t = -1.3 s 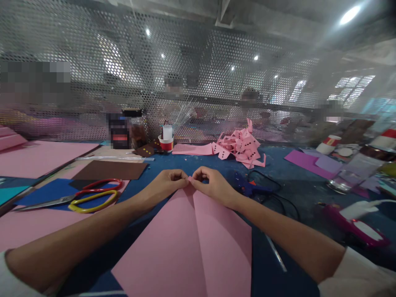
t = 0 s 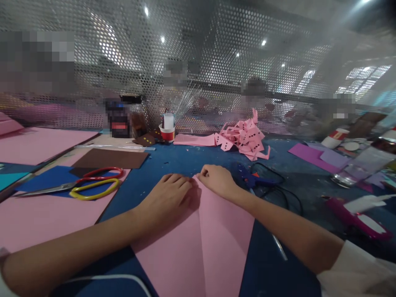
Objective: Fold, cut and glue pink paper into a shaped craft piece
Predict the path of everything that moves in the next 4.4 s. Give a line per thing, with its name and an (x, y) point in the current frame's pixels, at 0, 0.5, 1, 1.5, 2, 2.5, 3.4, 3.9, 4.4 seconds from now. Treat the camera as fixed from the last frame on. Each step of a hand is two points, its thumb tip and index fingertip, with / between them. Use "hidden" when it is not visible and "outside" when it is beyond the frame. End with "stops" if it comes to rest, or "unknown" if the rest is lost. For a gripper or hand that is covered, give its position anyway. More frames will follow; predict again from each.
left hand: (194, 191)/(193, 194) (191, 192)/(196, 188) (192, 192)/(197, 186) stops
right hand: (199, 175)/(202, 178) (199, 175)/(201, 178) (198, 174)/(202, 179) (200, 176)/(203, 179) (198, 176)/(205, 182) (201, 177)/(204, 183) (202, 178)/(206, 185) stops

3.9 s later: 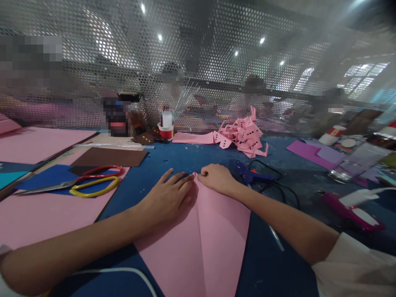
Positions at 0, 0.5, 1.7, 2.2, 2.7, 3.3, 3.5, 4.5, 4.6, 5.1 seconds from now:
left hand: (190, 195)/(197, 183) (190, 195)/(197, 182) (192, 205)/(197, 187) (193, 205)/(197, 186) (192, 205)/(197, 187) (193, 210)/(197, 190) stops
right hand: (200, 175)/(204, 182) (199, 176)/(206, 183) (203, 179)/(208, 185) (202, 177)/(209, 185) (202, 177)/(208, 185) (204, 179)/(212, 186) stops

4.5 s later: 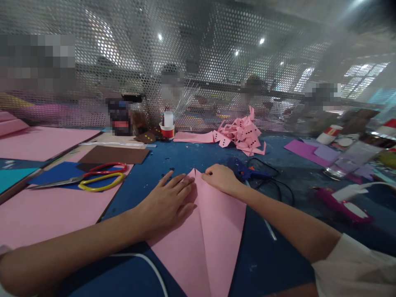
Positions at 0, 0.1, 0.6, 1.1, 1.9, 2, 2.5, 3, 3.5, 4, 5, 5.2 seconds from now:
left hand: (194, 204)/(198, 185) (194, 204)/(197, 185) (195, 206)/(197, 187) (196, 208)/(197, 190) (194, 206)/(199, 189) (194, 205)/(199, 189) (196, 207)/(199, 190) (194, 207)/(199, 192) (194, 207)/(200, 189) (196, 211)/(201, 191) stops
right hand: (205, 175)/(209, 183) (206, 176)/(209, 183) (205, 175)/(211, 183) (205, 176)/(212, 182) (206, 176)/(212, 183) (206, 176)/(212, 182) (206, 177)/(218, 185) (209, 178)/(218, 186) (209, 178)/(218, 186) (209, 175)/(218, 184) stops

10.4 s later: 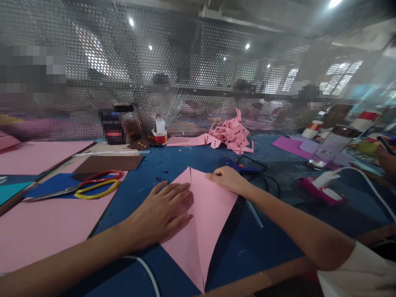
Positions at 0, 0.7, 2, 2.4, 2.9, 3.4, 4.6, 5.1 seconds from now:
creased pink paper square: (194, 213) (195, 213) (194, 206) (193, 206) (194, 207) (193, 206) (192, 204) (191, 202)
right hand: (206, 175)/(219, 184) (211, 182)/(220, 188) (212, 176)/(218, 183) (212, 178)/(220, 185) (213, 179)/(220, 185) (210, 176)/(216, 181) (214, 180)/(218, 184) (210, 174)/(217, 181)

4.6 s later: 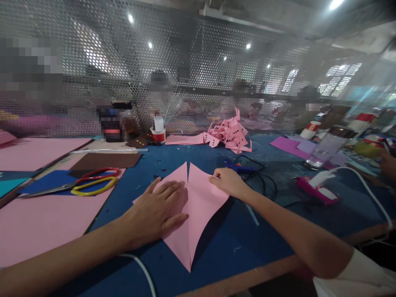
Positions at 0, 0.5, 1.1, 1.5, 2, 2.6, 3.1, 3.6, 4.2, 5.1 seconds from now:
creased pink paper square: (189, 202) (188, 200) (186, 197) (186, 197) (185, 197) (185, 195) (186, 195) (185, 193) (184, 192) (183, 189)
left hand: (185, 216)/(189, 189) (183, 213)/(189, 187) (184, 212)/(188, 186) (184, 212)/(187, 189) (184, 214)/(187, 190) (184, 212)/(187, 189) (183, 211)/(187, 189) (184, 209)/(187, 187) (182, 209)/(187, 189) (181, 202)/(186, 183)
right hand: (211, 178)/(216, 183) (208, 173)/(215, 180) (209, 176)/(215, 180) (211, 179)/(215, 182) (210, 176)/(215, 180) (210, 177)/(215, 179) (211, 179)/(215, 181) (209, 175)/(214, 178) (210, 178)/(213, 178) (207, 170)/(210, 175)

